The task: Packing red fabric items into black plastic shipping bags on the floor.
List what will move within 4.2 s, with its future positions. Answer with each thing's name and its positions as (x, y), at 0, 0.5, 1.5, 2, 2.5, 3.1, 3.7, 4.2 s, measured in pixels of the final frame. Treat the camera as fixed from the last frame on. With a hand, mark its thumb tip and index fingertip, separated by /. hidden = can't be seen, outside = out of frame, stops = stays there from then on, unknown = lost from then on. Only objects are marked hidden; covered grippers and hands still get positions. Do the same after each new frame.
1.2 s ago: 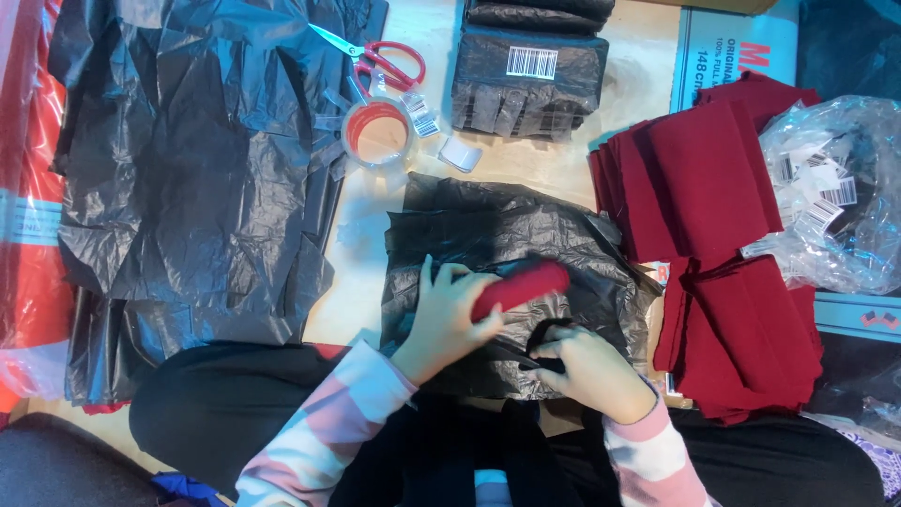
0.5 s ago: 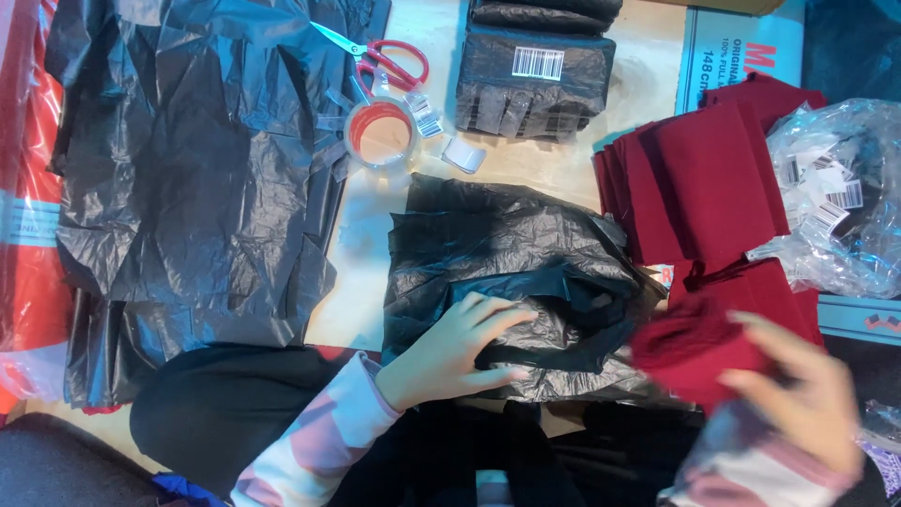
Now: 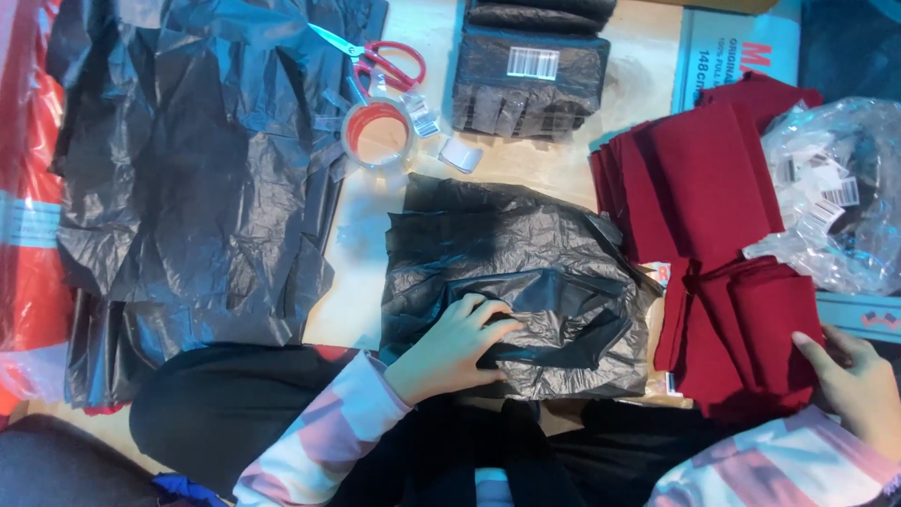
black plastic bag with barcode label: (542, 318) (538, 352) (516, 315) (491, 314) (494, 307) (498, 308) (501, 315) (501, 315)
left hand: (500, 376)/(521, 324) (476, 352)/(499, 330) (490, 385)/(534, 343) (474, 341)/(506, 298) (462, 356)/(486, 256) (484, 344)/(457, 243) (484, 332)/(442, 241) (487, 337)/(444, 243)
right hand: (802, 342)/(820, 330) (714, 364)/(671, 285) (658, 314)/(659, 290) (526, 339)/(518, 300) (533, 307)/(535, 279) (529, 278)/(557, 238) (562, 290)/(557, 260) outside

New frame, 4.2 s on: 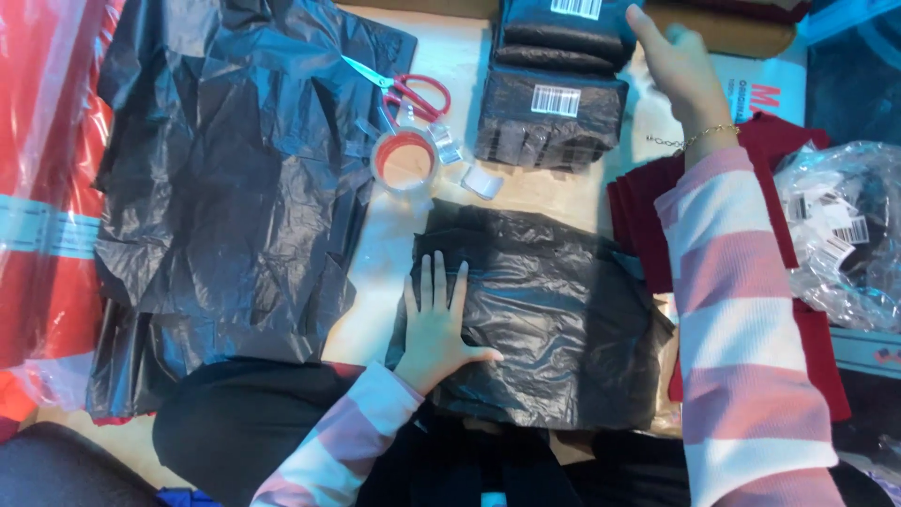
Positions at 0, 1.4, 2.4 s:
black wrapped parcel bundle with barcode: (566, 24) hidden (554, 288)
left hand: (502, 360)/(463, 265) (508, 362)/(467, 266) (494, 292)/(480, 248)

